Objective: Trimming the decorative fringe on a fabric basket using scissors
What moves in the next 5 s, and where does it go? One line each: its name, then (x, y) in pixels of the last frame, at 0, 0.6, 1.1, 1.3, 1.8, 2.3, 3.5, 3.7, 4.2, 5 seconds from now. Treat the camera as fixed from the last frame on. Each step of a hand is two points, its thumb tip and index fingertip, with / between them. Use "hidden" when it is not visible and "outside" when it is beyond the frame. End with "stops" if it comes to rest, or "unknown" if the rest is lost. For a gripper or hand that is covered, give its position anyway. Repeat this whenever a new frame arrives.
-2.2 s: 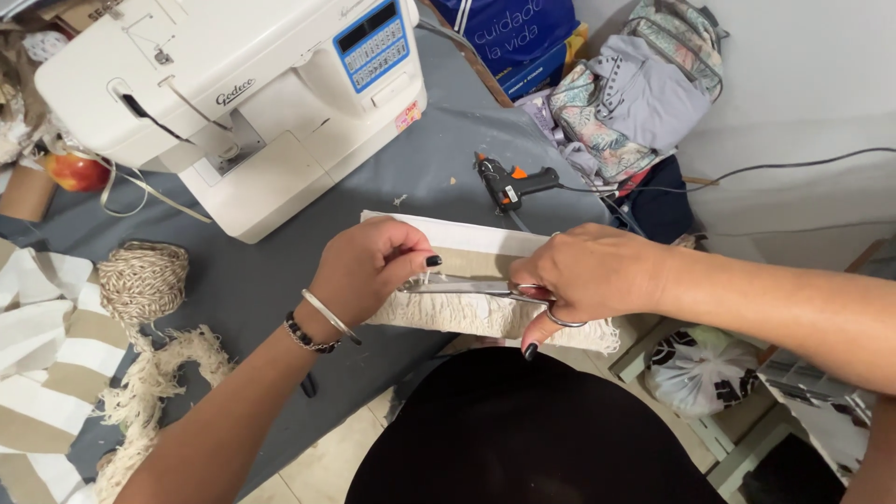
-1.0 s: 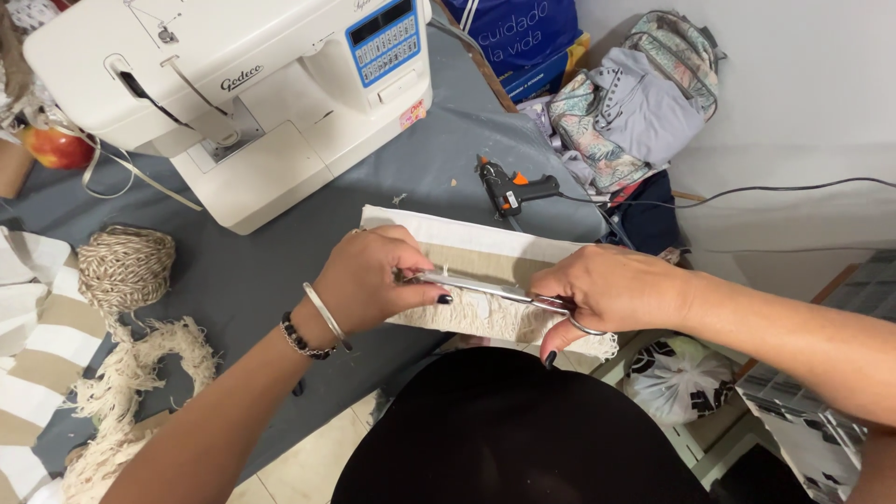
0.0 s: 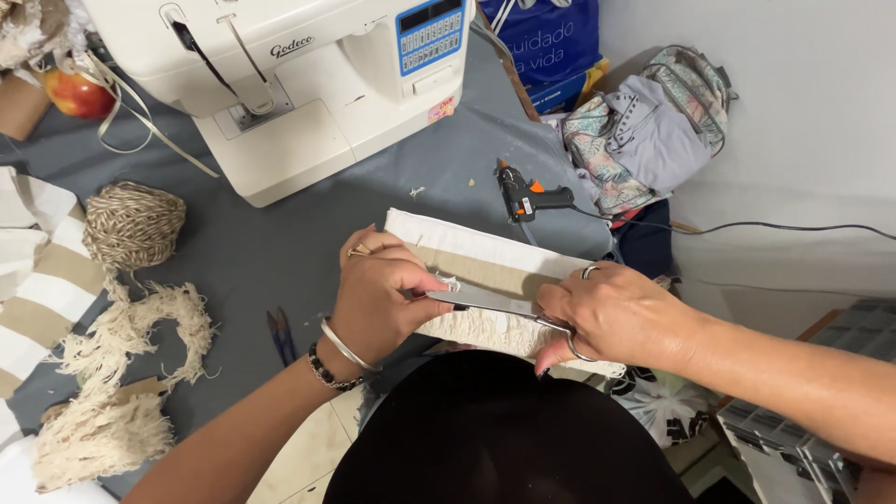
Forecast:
large metal scissors: (521, 309) (536, 302) (538, 233) (548, 224) (548, 208) stops
striped fabric basket with fringe: (497, 290) (497, 288) (505, 283) (499, 278) (505, 277) stops
left hand: (457, 304)/(443, 293) (459, 301)/(445, 295) (418, 242)/(413, 235) (316, 186)/(345, 206) (527, 352)/(557, 335) (510, 316)/(505, 307) (476, 314)/(472, 294) (471, 287)/(464, 257) (463, 334)/(447, 283) (445, 328)/(424, 270)
right hand: (537, 372)/(565, 319) (552, 365)/(582, 333) (542, 287)/(552, 234) (545, 273)/(554, 232) (542, 258)/(569, 236) (541, 254)/(560, 228) stops

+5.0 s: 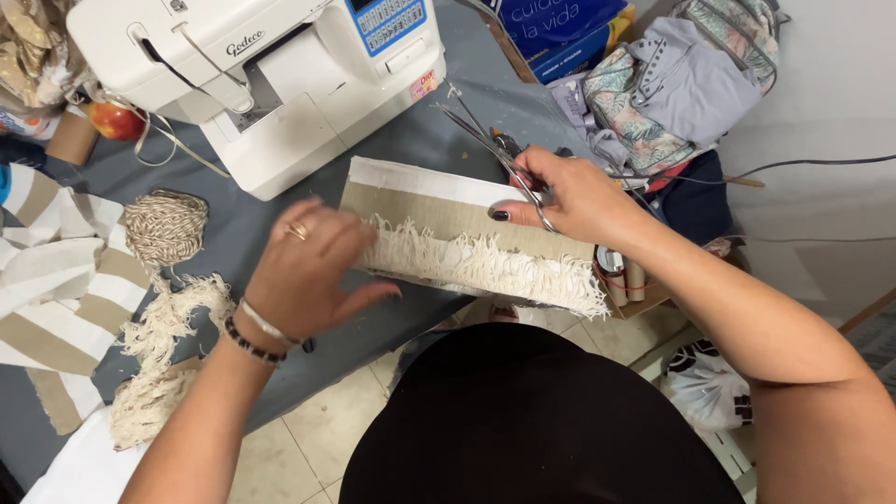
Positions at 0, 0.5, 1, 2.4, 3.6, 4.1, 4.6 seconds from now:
large metal scissors: (507, 164) (495, 161) (500, 155) (452, 171) (534, 240) (532, 258) (560, 276)
striped fabric basket with fringe: (469, 235) (450, 240) (446, 240) (376, 306) (380, 294) stops
left hand: (400, 290)/(374, 235) (549, 316)/(546, 238) (584, 331)/(567, 293) (511, 264)/(486, 253) (540, 384)/(523, 379) (498, 325)/(506, 305) (509, 318)/(508, 310)
right hand: (500, 216)/(521, 187) (501, 211)/(517, 185) (503, 208)/(523, 184) (440, 207)/(446, 198) (498, 278)/(512, 256) (495, 291)/(509, 275) (525, 293)/(538, 290)

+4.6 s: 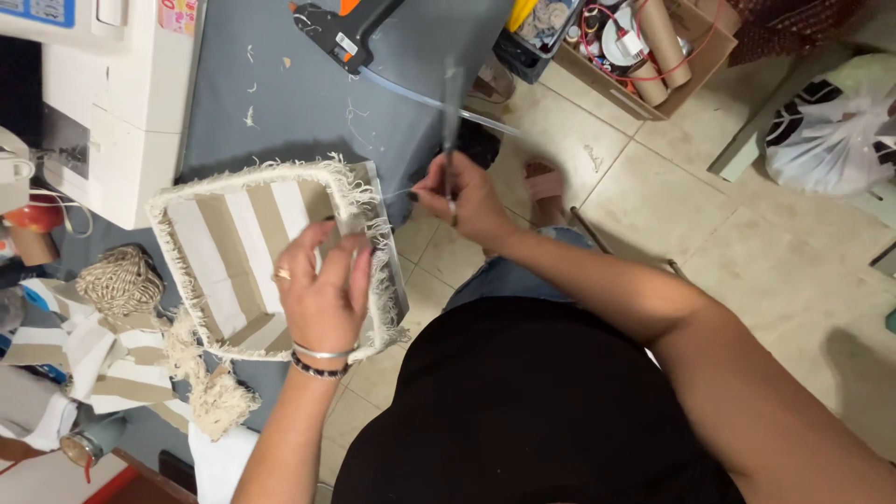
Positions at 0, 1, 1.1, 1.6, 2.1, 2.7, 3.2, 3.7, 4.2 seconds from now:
large metal scissors: (448, 151) (397, 227) (391, 225) (463, 161) (420, 148) (432, 145) (453, 193) (404, 237) (407, 235)
left hand: (365, 250)/(360, 241) (384, 154)/(397, 170) (385, 154)/(402, 166) (324, 175)/(328, 100) (366, 246)/(349, 215) (378, 243)/(361, 225) (357, 212)/(346, 225) (342, 187)/(336, 206) (346, 170)/(343, 147)
right hand: (412, 194)/(427, 182) (406, 287)/(435, 239) (396, 280)/(423, 232) (427, 220)/(437, 206) (389, 185)/(397, 166) (383, 199)/(393, 173) (439, 245)/(441, 228) (409, 279)/(413, 285) (406, 263)/(405, 279)

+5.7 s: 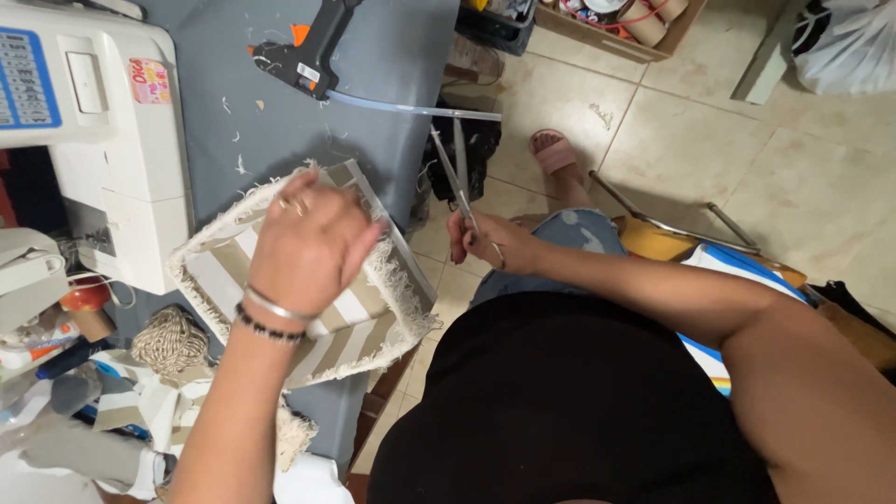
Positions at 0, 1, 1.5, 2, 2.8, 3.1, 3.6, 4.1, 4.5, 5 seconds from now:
large metal scissors: (462, 199) (441, 162) (375, 159) (403, 161) (427, 206) (444, 199) (474, 233) (487, 213) (461, 212) (500, 224)
striped fabric basket with fringe: (300, 277) (300, 277) (300, 277) (300, 277) (300, 277) (300, 277) (296, 284) (259, 274) (284, 302) (284, 302)
left hand: (383, 228)/(361, 224) (414, 324)/(397, 284) (410, 323)/(395, 289) (392, 291)/(368, 249) (402, 284)/(378, 243) (423, 369)/(406, 330) (414, 372)/(393, 345) (375, 314)/(365, 300) (414, 353)/(407, 340) (432, 256)/(445, 257)
right hand: (454, 223)/(470, 237) (403, 216)/(408, 198) (373, 196)/(375, 176) (381, 220)/(385, 199) (399, 283)/(396, 245) (423, 256)/(426, 234) (459, 292)/(462, 270) (454, 269)/(466, 248) (448, 274)/(459, 256) (540, 273)/(526, 206)

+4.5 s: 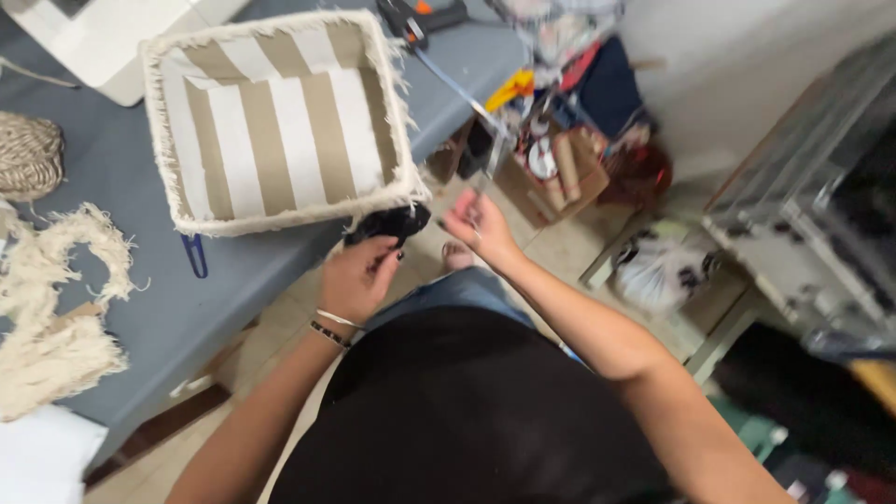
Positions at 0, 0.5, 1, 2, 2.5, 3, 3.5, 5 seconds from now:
large metal scissors: (487, 171) (538, 167) (477, 168) (495, 173) (468, 188) (485, 192) (486, 196) (436, 215)
left hand: (397, 255)/(395, 242) (441, 196)/(448, 205) (454, 205)/(450, 196) (431, 215)/(429, 207) (431, 215)/(431, 210) (365, 211)/(374, 207) (380, 212)/(384, 210) (400, 248)/(406, 251)
right hand: (444, 218)/(458, 210) (554, 208)/(559, 164) (524, 179)/(510, 145) (542, 189)/(530, 163) (500, 211)/(497, 186) (519, 225)/(510, 197) (523, 236)/(515, 208) (465, 252)/(464, 222)

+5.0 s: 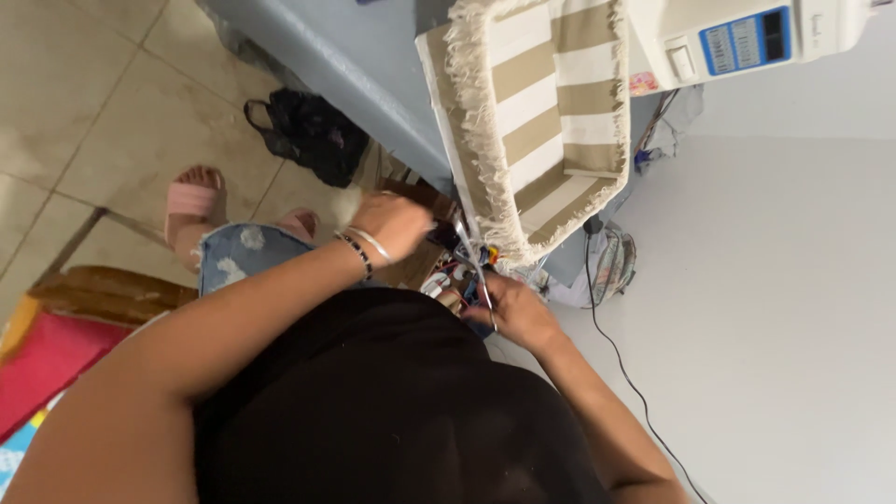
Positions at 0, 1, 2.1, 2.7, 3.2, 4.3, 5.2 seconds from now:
large metal scissors: (480, 273) (544, 258) (540, 234) (571, 212) (567, 177) (504, 241) (562, 230)
striped fabric basket with fringe: (529, 123) (532, 116) (536, 106) (582, 114) stops
left hand: (420, 236)/(413, 240) (456, 202)/(458, 194) (402, 227)/(398, 231) (524, 179)/(512, 172) (501, 172)/(486, 164) (484, 198)/(485, 192) (474, 149)/(464, 130)
right hand: (456, 315)/(481, 302) (513, 269)/(546, 254) (522, 255)/(548, 242) (544, 226)/(575, 217) (531, 200)/(560, 184) (497, 283)/(513, 278) (523, 235)/(549, 215)

